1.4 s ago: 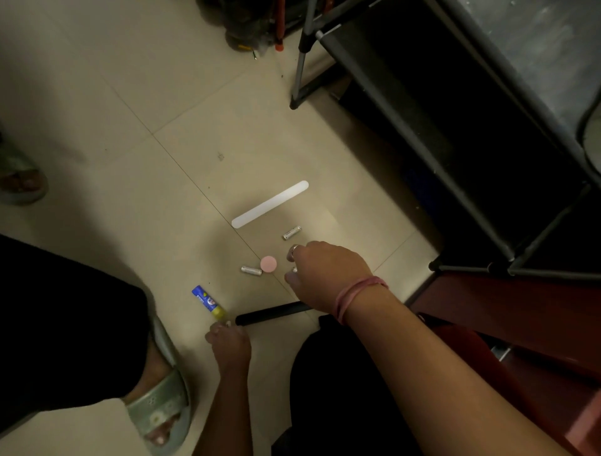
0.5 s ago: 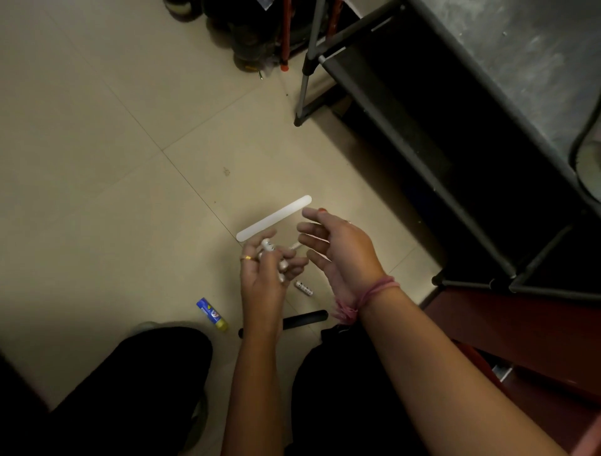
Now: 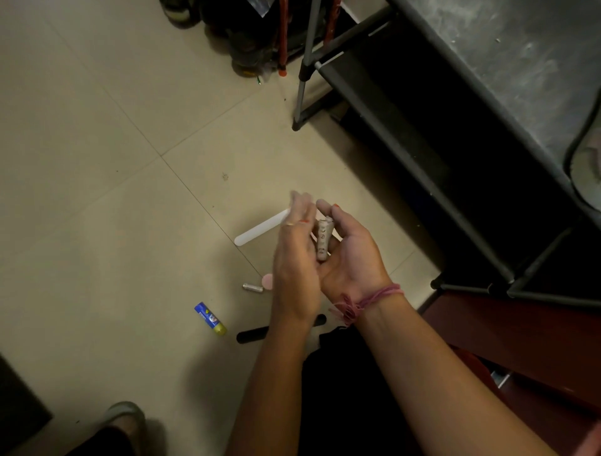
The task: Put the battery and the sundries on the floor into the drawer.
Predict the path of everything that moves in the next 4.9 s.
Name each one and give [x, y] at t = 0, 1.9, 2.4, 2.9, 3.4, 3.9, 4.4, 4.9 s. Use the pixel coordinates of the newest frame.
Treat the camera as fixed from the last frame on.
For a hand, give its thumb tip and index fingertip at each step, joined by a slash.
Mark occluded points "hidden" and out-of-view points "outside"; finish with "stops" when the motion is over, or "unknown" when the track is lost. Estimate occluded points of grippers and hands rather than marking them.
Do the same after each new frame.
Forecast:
pair of silver batteries: [324, 239] [358, 241] [356, 246] [350, 248] [348, 235] [459, 241] hidden hidden
silver battery: [293, 249] [293, 249] [293, 249] [299, 250] [313, 236] [369, 261] outside outside
left hand: [304, 207]/[311, 180] [311, 276]/[300, 280] [295, 245]/[284, 243] [296, 252]/[292, 252] [320, 242]/[326, 245] [374, 245]/[385, 239] outside outside
right hand: [324, 203]/[313, 206] [369, 215]/[349, 218] [367, 221]/[347, 222] [361, 224]/[341, 226] [350, 220]/[339, 210] [462, 220]/[433, 201] outside outside

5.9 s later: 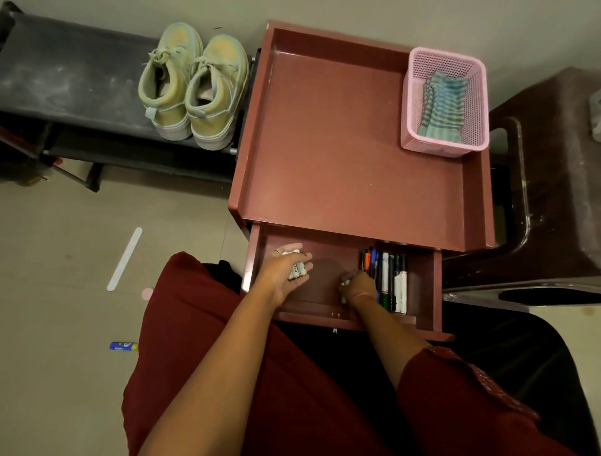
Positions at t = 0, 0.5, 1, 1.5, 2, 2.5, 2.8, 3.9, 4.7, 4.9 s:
pair of silver batteries: [346, 290] [347, 295] [353, 295] stops
silver battery: [296, 266] [296, 266] [297, 266] [307, 276] [300, 267] [298, 268] [304, 271] [300, 267] [336, 276] [331, 286]
silver battery: hidden hidden hidden [321, 270] [344, 281] [344, 291] [344, 296] stops
left hand: [309, 258]/[305, 246] [308, 257]/[304, 245] [309, 258]/[306, 246] [317, 265]/[322, 254] [313, 262]/[310, 254] [311, 263]/[306, 253] [310, 267]/[313, 255] [306, 264]/[303, 255] [303, 256]/[305, 249] [303, 255]/[306, 248]
right hand: [345, 285]/[341, 283] [348, 290]/[351, 284] [359, 292]/[355, 284] [327, 252]/[315, 253] [339, 282]/[337, 276] [347, 290]/[344, 286] [333, 269]/[331, 271] [342, 288]/[340, 282] [331, 279]/[331, 272] [326, 284]/[332, 278]

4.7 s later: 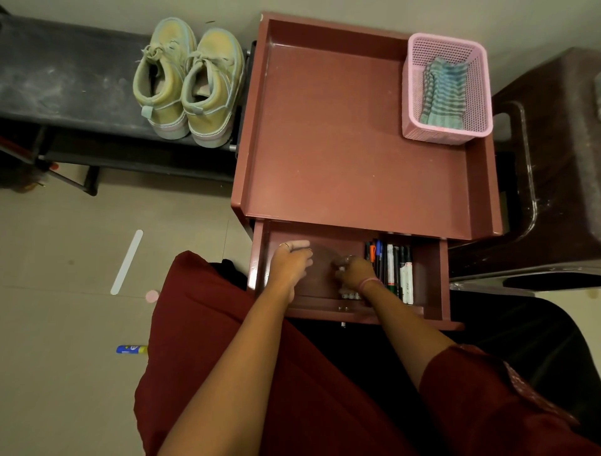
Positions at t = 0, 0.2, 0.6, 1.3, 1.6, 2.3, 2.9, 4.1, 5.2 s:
small round pink container: [152, 296] [152, 296] [152, 296] [152, 296] [152, 296] [152, 296] hidden hidden [133, 252]
silver battery: [342, 270] [337, 281] [339, 286] stops
left hand: [309, 251]/[310, 244] [309, 250]/[311, 243] [309, 249]/[311, 242] [310, 249]/[313, 242] [311, 249]/[313, 241] [246, 228]/[247, 216] [82, 287]/[84, 277] [165, 302]/[161, 284] [138, 334]/[132, 340]
right hand: [337, 273]/[336, 266] [332, 278]/[337, 272] [337, 284]/[338, 279] [343, 284]/[339, 274] [354, 281]/[351, 270] [299, 238]/[292, 234] [83, 268]/[77, 269] [118, 251]/[114, 247] [104, 254]/[98, 246]

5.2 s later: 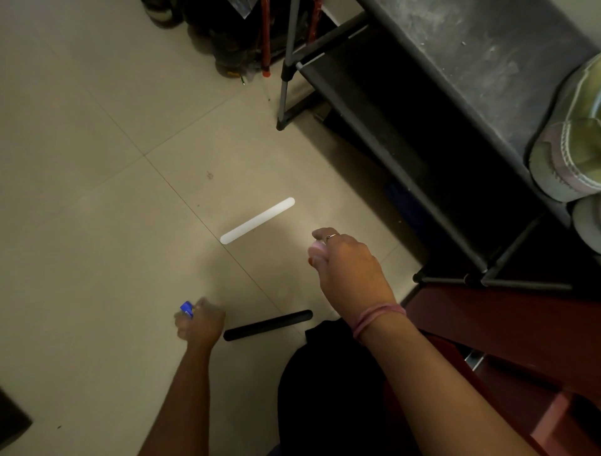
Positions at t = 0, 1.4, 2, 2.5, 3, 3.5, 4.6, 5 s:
small round pink container: [318, 250] outside outside outside outside outside stops
blue and yellow tube: [190, 311] outside outside outside outside outside outside outside
left hand: [218, 313]/[203, 307] outside outside outside outside outside outside outside
right hand: [318, 248]/[312, 227] outside outside outside outside outside outside outside

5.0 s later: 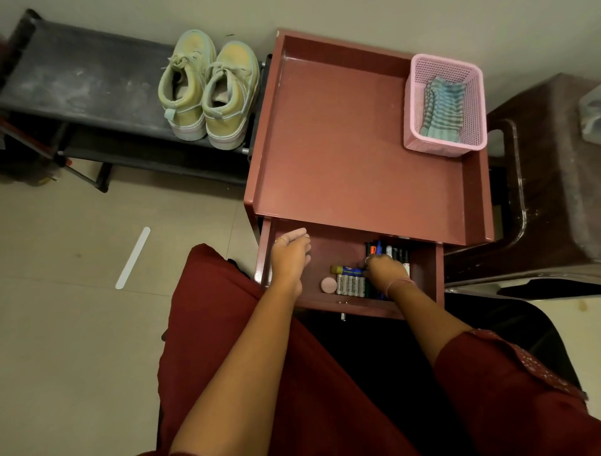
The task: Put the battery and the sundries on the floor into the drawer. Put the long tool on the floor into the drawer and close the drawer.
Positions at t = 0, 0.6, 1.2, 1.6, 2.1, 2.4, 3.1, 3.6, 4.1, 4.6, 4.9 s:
black nail file: [174, 318] [174, 318] [174, 318] [174, 318] [174, 318] [175, 310] [120, 253] [135, 233] [131, 237] [128, 239] [126, 240]
left hand: [306, 239]/[306, 230] [224, 226]/[222, 215] [68, 299]/[71, 288] [140, 339]/[139, 335] [177, 341]/[176, 332] [191, 333]/[184, 334] [126, 280]/[132, 273] [135, 291]/[131, 286] [136, 281]/[131, 280] [140, 286]/[132, 289] [130, 287]/[121, 288]
right hand: [369, 272]/[364, 269] [275, 234]/[273, 234] [100, 252]/[105, 255] [113, 268]/[114, 272] [128, 265]/[126, 264] [131, 262]/[128, 260] [140, 257]/[119, 253] [145, 241]/[141, 237] [142, 242]/[139, 241] [138, 246]/[135, 243] [136, 248]/[133, 243]

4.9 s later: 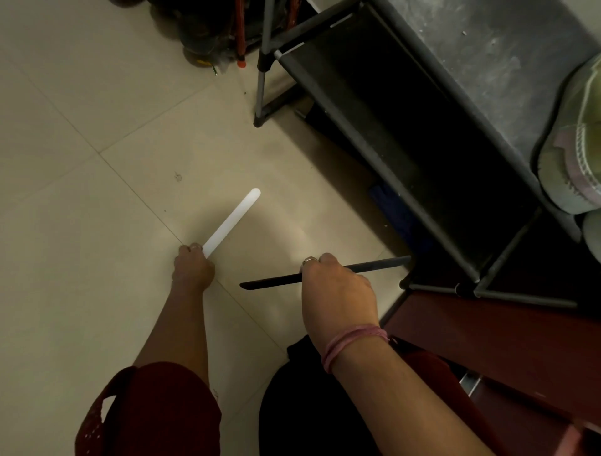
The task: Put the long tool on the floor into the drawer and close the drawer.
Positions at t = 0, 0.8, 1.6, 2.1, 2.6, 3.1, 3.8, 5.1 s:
white nail file: [230, 224] [242, 239] [400, 328] hidden outside outside outside outside
black nail file: [326, 274] [313, 273] outside outside outside outside outside outside
left hand: [206, 261]/[194, 252] [228, 280]/[222, 281] [303, 354]/[293, 388] unknown
right hand: [315, 282]/[304, 262] [306, 274]/[296, 262] outside outside outside outside outside outside

